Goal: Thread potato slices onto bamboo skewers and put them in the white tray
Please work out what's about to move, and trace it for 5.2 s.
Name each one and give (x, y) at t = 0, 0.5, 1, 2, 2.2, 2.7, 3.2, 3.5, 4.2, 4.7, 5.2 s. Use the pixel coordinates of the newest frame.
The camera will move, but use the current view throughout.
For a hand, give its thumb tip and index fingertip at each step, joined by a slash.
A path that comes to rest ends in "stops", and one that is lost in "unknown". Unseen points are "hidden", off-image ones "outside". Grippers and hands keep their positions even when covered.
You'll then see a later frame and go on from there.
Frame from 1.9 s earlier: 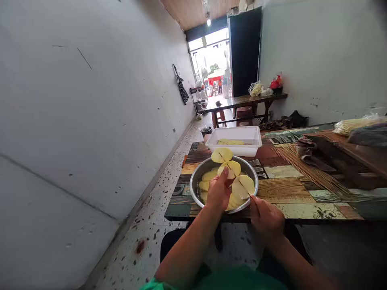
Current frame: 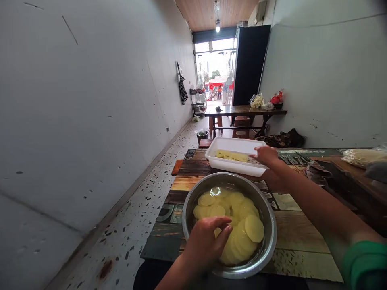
bamboo skewer: hidden hidden (318, 193) (276, 227) (272, 229) (266, 224) (255, 245) (250, 237) (247, 222) (245, 223) (269, 256)
potato slice: hidden hidden hidden hidden hidden (231, 201) (231, 189) (232, 191) (224, 186) (227, 185) (236, 190)
left hand: (231, 228)/(234, 225) (236, 248)/(236, 235) (244, 260)/(241, 231) (251, 258)/(241, 240) (246, 254)/(239, 232) (232, 199)/(226, 200) (231, 192)/(224, 189) (236, 194)/(228, 188) (228, 189)/(222, 188) (227, 189)/(225, 190) (236, 197)/(234, 198)
right hand: (252, 153)/(255, 151) (318, 210)/(324, 210) (321, 197)/(324, 202) outside/(296, 270) outside/(287, 266) (290, 275)/(278, 269) outside/(263, 271) (270, 285)/(261, 274) (258, 252)/(251, 239) (258, 250)/(250, 239) (266, 250)/(256, 247)

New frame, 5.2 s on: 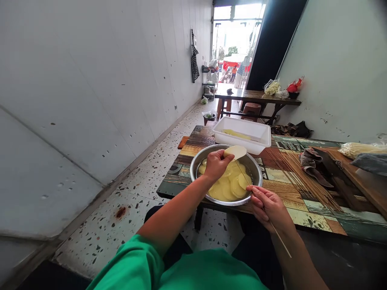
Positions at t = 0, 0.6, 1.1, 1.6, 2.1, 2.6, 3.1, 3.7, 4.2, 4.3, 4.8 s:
bamboo skewer: (253, 192) (248, 184) (248, 182) (248, 181) (248, 181) (251, 178) (252, 177) (254, 181) (250, 189) (250, 188) (255, 192)
potato slice: (236, 152) (240, 156) (242, 156) (240, 155) (241, 156) (245, 154) (245, 153) (237, 150) (238, 151) (240, 153) (241, 156)
left hand: (236, 156)/(233, 159) (241, 159)/(236, 159) (242, 159)/(236, 160) (240, 157)/(235, 158) (239, 156)/(235, 157) (242, 155)/(239, 156) (245, 154)/(240, 155) (241, 150)/(236, 149) (241, 153)/(239, 154) (241, 155)/(237, 156) (240, 161)/(238, 162)
right hand: (251, 186)/(244, 189) (250, 192)/(246, 193) (253, 194)/(247, 191) unknown

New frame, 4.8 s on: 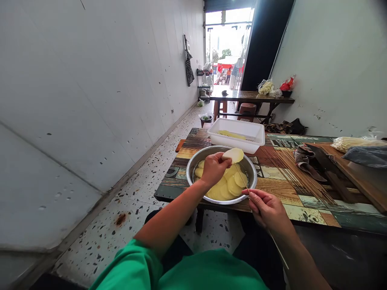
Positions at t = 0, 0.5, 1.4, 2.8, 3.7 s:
bamboo skewer: (248, 190) (247, 182) (245, 180) (249, 179) (247, 183)
potato slice: (234, 155) (239, 159) (236, 158) (245, 168) (243, 170)
left hand: (233, 160)/(232, 162) (240, 163)/(236, 164) (235, 157)/(232, 160) (244, 164)/(242, 165) (242, 164)/(238, 166)
right hand: (247, 192)/(241, 193) (248, 189)/(243, 189) (252, 197)/(247, 190) (255, 192)/(248, 191) (252, 202)/(248, 197)

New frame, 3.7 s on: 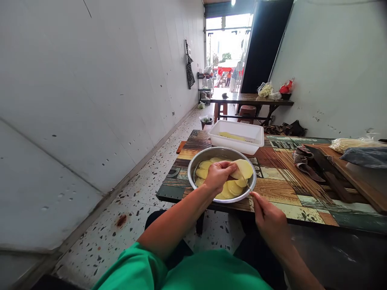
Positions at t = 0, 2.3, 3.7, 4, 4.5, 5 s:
bamboo skewer: (246, 182) hidden (238, 177) (239, 177) stops
potato slice: (242, 169) hidden (239, 179) (240, 178) stops
left hand: (242, 164)/(237, 165) (242, 188)/(245, 179) (225, 149)/(220, 150) (225, 149)/(220, 150) (226, 151)/(223, 151) (228, 150)/(224, 151)

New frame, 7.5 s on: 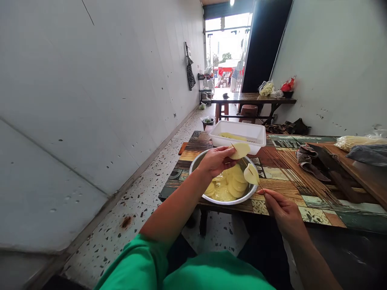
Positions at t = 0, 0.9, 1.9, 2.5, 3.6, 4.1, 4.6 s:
bamboo skewer: (249, 168) (245, 174) (244, 176) (245, 173) (241, 174) stops
potato slice: (252, 175) (252, 183) (250, 183) (253, 181) (247, 184) (249, 183) (246, 182)
potato slice: (240, 151) (221, 144) (228, 148) (223, 145) (225, 149) (224, 148) (227, 151)
left hand: (236, 149)/(235, 149) (226, 147)/(220, 147) (226, 151)/(219, 151) (227, 151)/(221, 150) (227, 153)/(223, 153) (228, 153)/(223, 153) (229, 156)/(226, 156)
right hand: (263, 193)/(256, 192) (268, 204)/(261, 202) (266, 205)/(259, 201) (267, 204)/(260, 199) (261, 202)/(254, 204) (264, 204)/(257, 201) (258, 201)/(253, 202)

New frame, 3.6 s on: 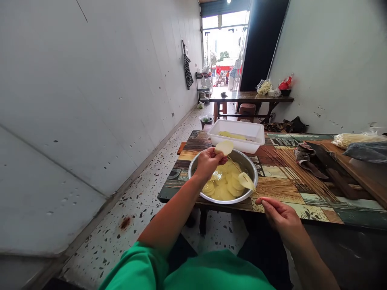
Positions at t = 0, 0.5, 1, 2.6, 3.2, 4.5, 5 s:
bamboo skewer: (241, 172) (243, 173) (241, 174) (241, 175) (241, 173) (248, 172) (250, 169)
potato slice: (247, 182) (249, 182) (246, 181) (247, 183) (247, 180) (259, 182) (260, 177)
potato slice: (224, 147) (224, 147) (226, 149) (228, 149) (229, 149) (235, 154) (236, 150)
left hand: (227, 152)/(222, 152) (227, 152)/(223, 152) (229, 155)/(226, 154) (223, 152)/(220, 149) (225, 151)/(221, 150) (235, 155)/(227, 157) (231, 154)/(230, 157)
right hand: (261, 200)/(255, 202) (264, 202)/(258, 200) (258, 200)/(253, 200) (257, 202)/(252, 201) (255, 201)/(250, 197) (275, 204)/(268, 196) (278, 198)/(270, 197)

